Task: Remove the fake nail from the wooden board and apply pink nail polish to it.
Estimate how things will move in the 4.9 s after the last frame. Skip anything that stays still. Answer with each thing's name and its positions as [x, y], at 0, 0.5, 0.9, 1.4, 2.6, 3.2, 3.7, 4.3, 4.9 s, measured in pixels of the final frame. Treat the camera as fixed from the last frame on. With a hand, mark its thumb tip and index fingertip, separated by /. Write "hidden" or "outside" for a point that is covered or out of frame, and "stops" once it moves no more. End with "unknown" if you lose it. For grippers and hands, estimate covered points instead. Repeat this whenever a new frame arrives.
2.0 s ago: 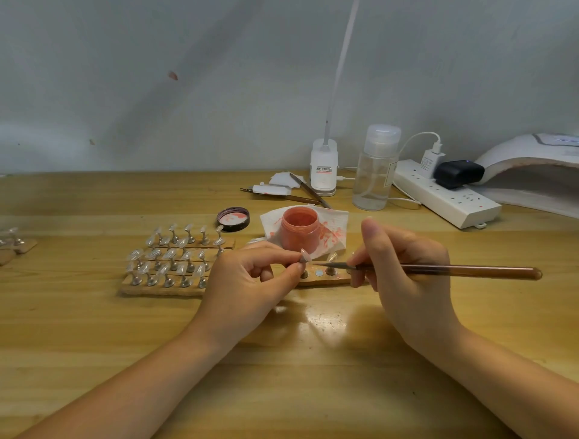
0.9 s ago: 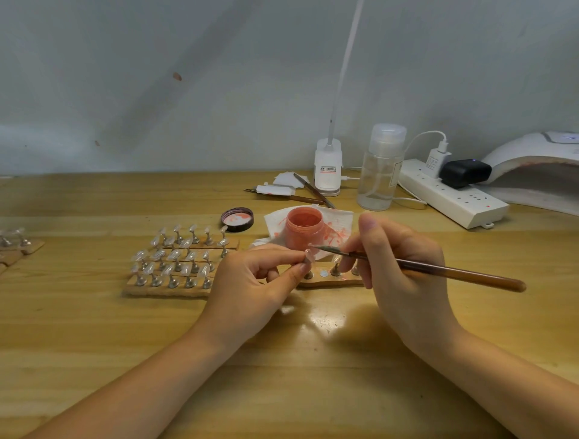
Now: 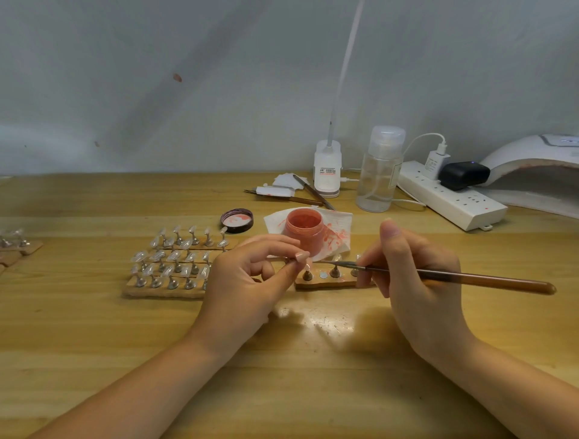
nail brush with brown wooden handle: [434, 275] [423, 284] [416, 281] [416, 283] [415, 274] [418, 274] [420, 280] [421, 281] [417, 294]
right hand: [383, 228]/[355, 265] [364, 238]/[340, 272] [362, 233]/[338, 265] [357, 239]/[336, 270] [352, 222]/[339, 258] [361, 228]/[336, 266] [365, 233]/[341, 279] [356, 232]/[355, 231] [363, 242]/[333, 276]

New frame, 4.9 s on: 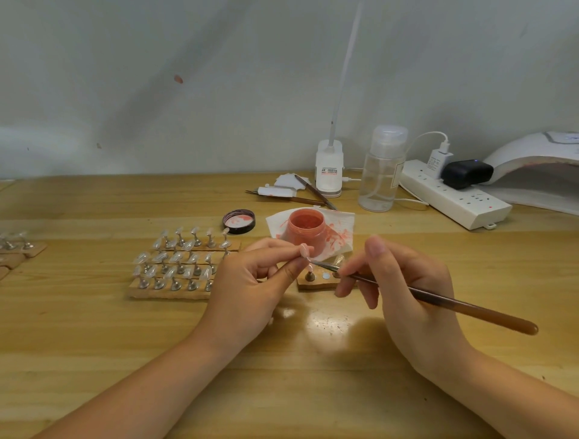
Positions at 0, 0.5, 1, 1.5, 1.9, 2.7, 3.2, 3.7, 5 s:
nail brush with brown wooden handle: [422, 295] [425, 293] [430, 290] [429, 285] [433, 283] [428, 277] [428, 280] [427, 282] [427, 287]
right hand: [366, 243]/[336, 277] [375, 238]/[338, 279] [382, 235]/[344, 276] [375, 231]/[343, 271] [383, 227]/[347, 273] [383, 224]/[345, 276] [384, 225]/[346, 276] [373, 222]/[339, 266] [369, 239]/[344, 277]

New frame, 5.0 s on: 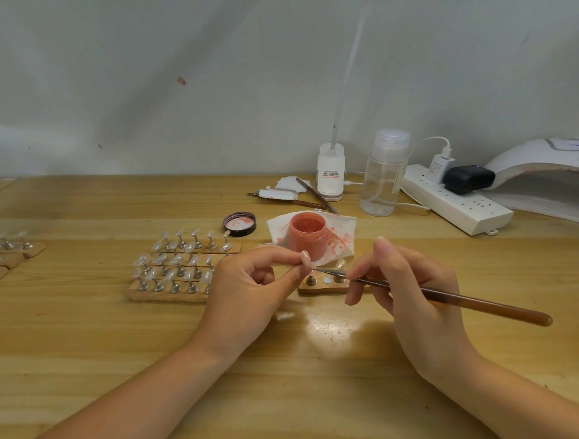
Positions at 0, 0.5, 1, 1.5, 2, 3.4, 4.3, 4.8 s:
nail brush with brown wooden handle: [430, 294] [377, 281] [374, 293] [382, 277] [371, 280] [383, 293] [392, 292] [385, 284]
fake nail on small metal stand: [306, 260] [313, 264] [317, 265] [332, 255] [324, 265] [327, 276] stops
fake nail on small metal stand: [339, 272] [339, 272] [339, 272] [339, 272] hidden [338, 274] [341, 265] [325, 264]
left hand: [316, 271]/[320, 264] [322, 277]/[326, 267] [325, 281]/[332, 266] [327, 289]/[313, 248] [326, 292]/[317, 252] [316, 292]/[312, 253] [329, 288]/[316, 244] [336, 273]/[335, 261]
right hand: [372, 244]/[345, 282] [311, 271]/[329, 224] [311, 274]/[320, 243] [326, 260]/[335, 237] [316, 265]/[320, 245] [331, 277]/[336, 256] [339, 264]/[345, 241] [333, 261]/[337, 231]

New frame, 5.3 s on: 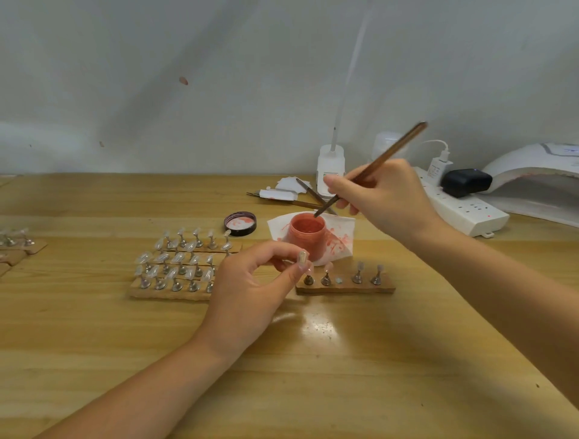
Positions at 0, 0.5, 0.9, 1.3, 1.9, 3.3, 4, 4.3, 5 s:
nail brush with brown wooden handle: [369, 171] [325, 186] [357, 172] [373, 178] [425, 220] [421, 297] [426, 298] [418, 293] [440, 298]
fake nail on small metal stand: [301, 260] [302, 258] [303, 257] [302, 256] [311, 257] [311, 263] stops
left hand: [310, 265]/[311, 260] [309, 267]/[312, 260] [310, 264]/[312, 261] [315, 266]/[313, 259] [316, 270]/[320, 257] [311, 273]/[322, 263] stops
right hand: [322, 174]/[322, 190] [286, 201]/[313, 203] [319, 166]/[340, 187] [335, 173]/[350, 187] [383, 201]/[380, 215] [383, 242]/[348, 266] [385, 244]/[349, 278] [381, 242]/[344, 265] [399, 239]/[356, 276]

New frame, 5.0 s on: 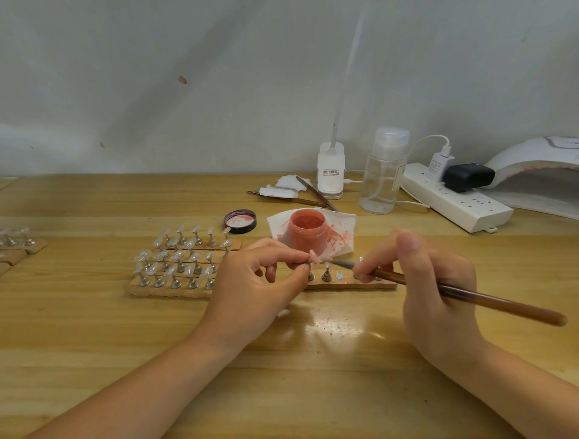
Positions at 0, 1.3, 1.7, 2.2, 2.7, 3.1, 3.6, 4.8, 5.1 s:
nail brush with brown wooden handle: [441, 290] [438, 285] [425, 296] [426, 296] [426, 300] [424, 296] [425, 288] [419, 284] [429, 295]
left hand: [311, 268]/[322, 258] [317, 264]/[314, 260] stops
right hand: [399, 230]/[355, 269] [404, 229]/[359, 259] [383, 240]/[340, 273] [385, 241]/[343, 279] [383, 243]/[342, 282] [381, 241]/[341, 278] [374, 233]/[345, 278] [386, 234]/[344, 264] [387, 241]/[343, 281]

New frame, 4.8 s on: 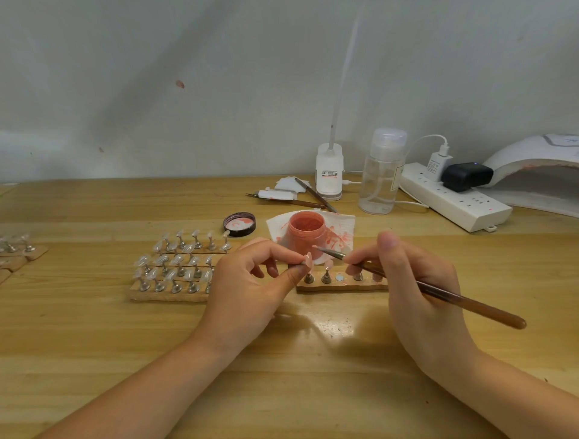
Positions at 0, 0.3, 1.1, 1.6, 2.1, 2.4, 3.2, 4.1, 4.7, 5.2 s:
nail brush with brown wooden handle: [418, 285] [428, 296] [418, 291] [430, 281] [415, 285] [433, 289] [430, 284] [435, 282] [417, 280] [410, 276]
left hand: [316, 266]/[312, 266] [315, 267]/[312, 263] [314, 268]/[311, 264] [313, 264]/[317, 257] [315, 266]/[324, 254] [314, 265]/[323, 254] [309, 268]/[322, 258] [314, 269]/[321, 261] stops
right hand: [385, 236]/[343, 266] [386, 242]/[343, 284] [379, 240]/[340, 272] [397, 229]/[356, 259] [380, 233]/[342, 266] [396, 235]/[351, 273] [387, 233]/[348, 272] [396, 230]/[354, 274] [378, 227]/[336, 264] [370, 228]/[333, 263]

